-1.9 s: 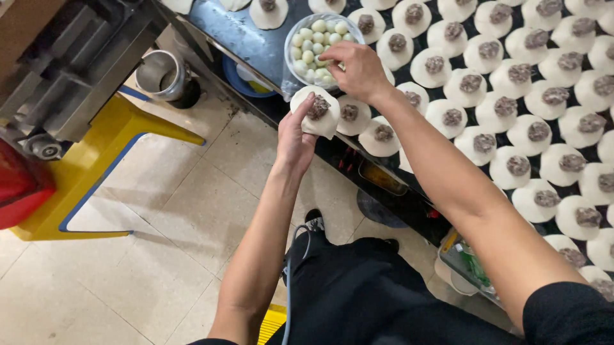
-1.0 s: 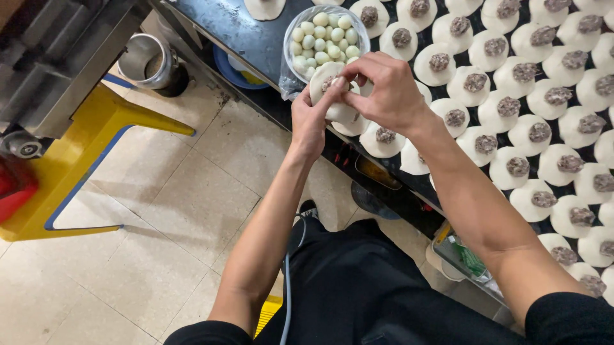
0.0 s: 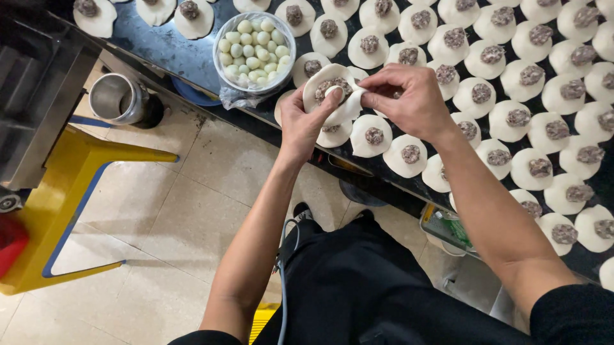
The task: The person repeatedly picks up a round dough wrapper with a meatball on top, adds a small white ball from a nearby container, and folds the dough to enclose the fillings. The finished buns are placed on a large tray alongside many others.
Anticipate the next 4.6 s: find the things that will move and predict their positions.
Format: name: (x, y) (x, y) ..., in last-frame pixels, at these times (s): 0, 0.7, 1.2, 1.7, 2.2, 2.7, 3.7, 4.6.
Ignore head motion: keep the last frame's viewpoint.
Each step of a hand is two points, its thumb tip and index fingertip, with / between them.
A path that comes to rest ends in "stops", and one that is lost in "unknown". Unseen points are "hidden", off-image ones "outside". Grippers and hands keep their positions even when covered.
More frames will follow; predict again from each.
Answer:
dough wrapper with meatball (bun): (332, 94) (360, 107) (368, 107) (371, 99) (376, 100) (371, 112) (510, 127) outside
left hand: (337, 94)/(337, 82) (367, 109)/(370, 96) (369, 110)/(371, 86) (363, 94)/(375, 87) (349, 84)/(369, 82) (371, 99)/(389, 78) (495, 79)/(527, 112) outside
right hand: (363, 98)/(361, 85) (379, 109)/(375, 73) (380, 108)/(379, 95) (382, 110)/(384, 98) (391, 98)/(394, 89) (380, 117)/(380, 105) (509, 138)/(516, 128) outside

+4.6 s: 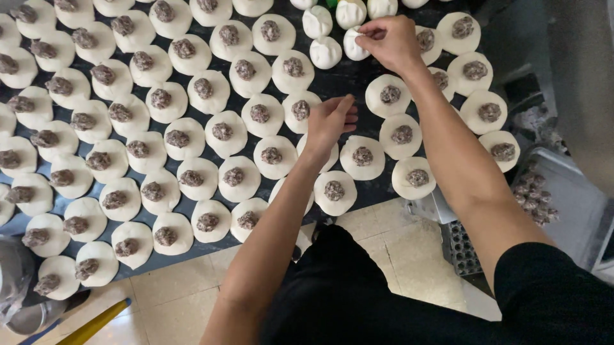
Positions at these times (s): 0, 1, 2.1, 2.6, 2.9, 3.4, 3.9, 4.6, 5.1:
dough wrapper with meatball (bun): (357, 43) (350, 64) stops
dough wrapper with meatball (bun): (388, 96) (383, 88) (185, 156) (32, 322) outside outside (16, 316) (40, 296) (67, 289)
small white quail egg: hidden hidden hidden hidden hidden hidden (56, 263) (105, 237) hidden
left hand: (348, 98)/(353, 101) (389, 111)/(376, 80) (159, 124)/(190, 117) (31, 310)/(41, 279) (29, 333)/(41, 309) (16, 318)/(39, 287) (47, 271)/(59, 253) (102, 240)/(101, 222) (137, 232)/(141, 210)
right hand: (356, 38)/(360, 29) (391, 90)/(378, 66) (234, 101)/(217, 116) (51, 270)/(70, 265) (49, 261)/(31, 255) (32, 314)/(9, 308) (88, 276)/(47, 281) (127, 235)/(119, 220) (137, 236)/(126, 229)

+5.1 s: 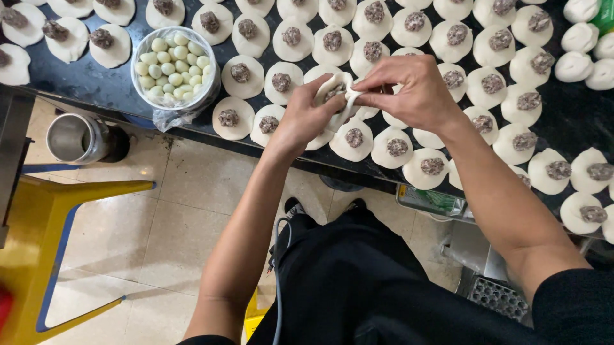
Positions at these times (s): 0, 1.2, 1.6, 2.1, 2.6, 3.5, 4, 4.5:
dough wrapper with meatball (bun): (337, 99) (358, 92) (361, 92) (357, 108) (384, 94) (556, 90) outside outside
left hand: (345, 98)/(347, 82) (350, 88)/(362, 72) (333, 78)/(357, 75) (354, 93)/(373, 80) (355, 63)/(393, 96) (510, 62)/(514, 73) outside outside
right hand: (356, 99)/(355, 87) (367, 96)/(367, 83) (375, 87)/(375, 77) (363, 109)/(361, 97) (386, 131)/(395, 71) (548, 96)/(551, 91) outside outside

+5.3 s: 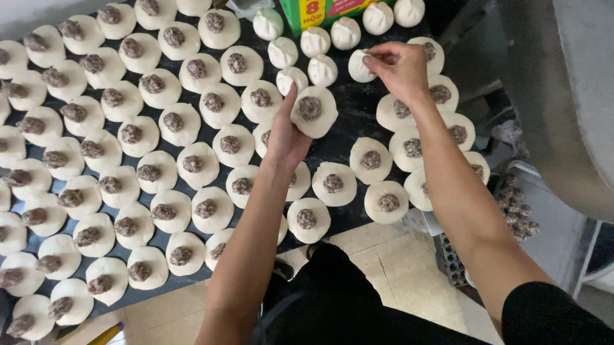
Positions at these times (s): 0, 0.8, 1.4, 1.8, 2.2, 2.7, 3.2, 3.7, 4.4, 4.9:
dough wrapper with meatball (bun): (363, 65) (363, 52) stops
dough wrapper with meatball (bun): (313, 111) (213, 181) (111, 318) (106, 317) (87, 310) (97, 277) (115, 254) (148, 246) (156, 242) (149, 232)
small white quail egg: hidden hidden hidden (27, 307) outside (45, 323) (58, 307) (104, 291) hidden hidden
left hand: (293, 90)/(312, 87) (158, 206)/(180, 188) outside outside outside (38, 331)/(49, 309) (49, 317)/(56, 292) (91, 300)/(99, 274) (114, 283)/(119, 263) (84, 282)/(110, 255)
right hand: (366, 59)/(368, 51) (202, 150)/(193, 141) (33, 305)/(23, 299) (30, 310)/(20, 304) outside (61, 335)/(27, 337) (102, 288)/(93, 274) (122, 279)/(112, 266) (121, 285)/(109, 280) (116, 282)/(106, 273)

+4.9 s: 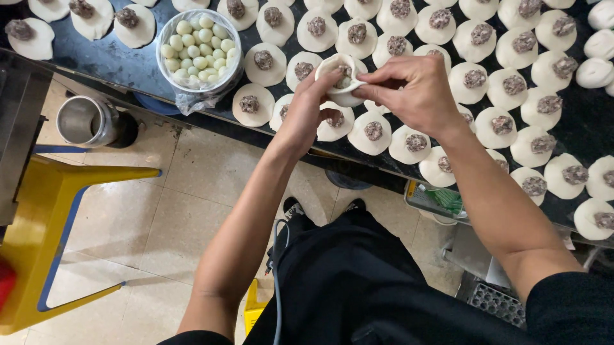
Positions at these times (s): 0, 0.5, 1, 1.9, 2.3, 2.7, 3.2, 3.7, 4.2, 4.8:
dough wrapper with meatball (bun): (342, 80) (349, 90) (341, 99) (363, 97) (457, 100) outside outside outside outside outside
dough wrapper with meatball (bun): hidden hidden hidden hidden hidden outside outside outside outside (578, 66)
left hand: (337, 69)/(350, 67) (334, 77)/(358, 71) (335, 86)/(355, 72) (338, 65)/(378, 83) (434, 73)/(452, 82) (531, 66)/(528, 74) outside outside outside (593, 43)/(588, 54)
right hand: (359, 90)/(359, 76) (359, 86)/(359, 70) (350, 97)/(350, 79) (356, 120)/(365, 73) (443, 109)/(447, 99) (584, 109)/(592, 102) outside outside outside outside

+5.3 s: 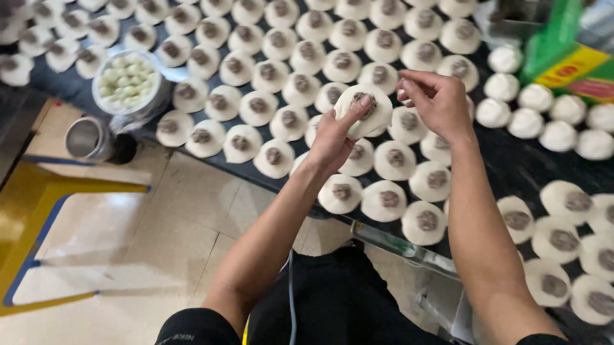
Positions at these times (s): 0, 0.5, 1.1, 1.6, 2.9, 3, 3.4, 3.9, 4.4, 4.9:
dough wrapper with meatball (bun): (364, 109) (198, 151) (182, 146) (193, 114) (243, 107) (248, 106) (259, 114) (265, 110) (266, 107) (258, 111)
small white quail egg: hidden hidden (187, 84) (194, 109) hidden hidden hidden hidden hidden hidden
left hand: (363, 101)/(370, 97) (186, 138)/(201, 131) (156, 138)/(174, 127) (198, 112)/(203, 102) (242, 103)/(252, 95) (248, 103)/(258, 98) (257, 103)/(270, 99) (263, 107)/(269, 92) (258, 103)/(272, 90) (246, 100)/(266, 89)
right hand: (406, 82)/(400, 74) (201, 97)/(197, 87) (180, 84)/(183, 71) (199, 117)/(189, 103) (260, 109)/(261, 97) (269, 111)/(270, 98) (269, 111)/(267, 96) (274, 110)/(271, 95) (271, 108)/(267, 92) (261, 109)/(261, 98)

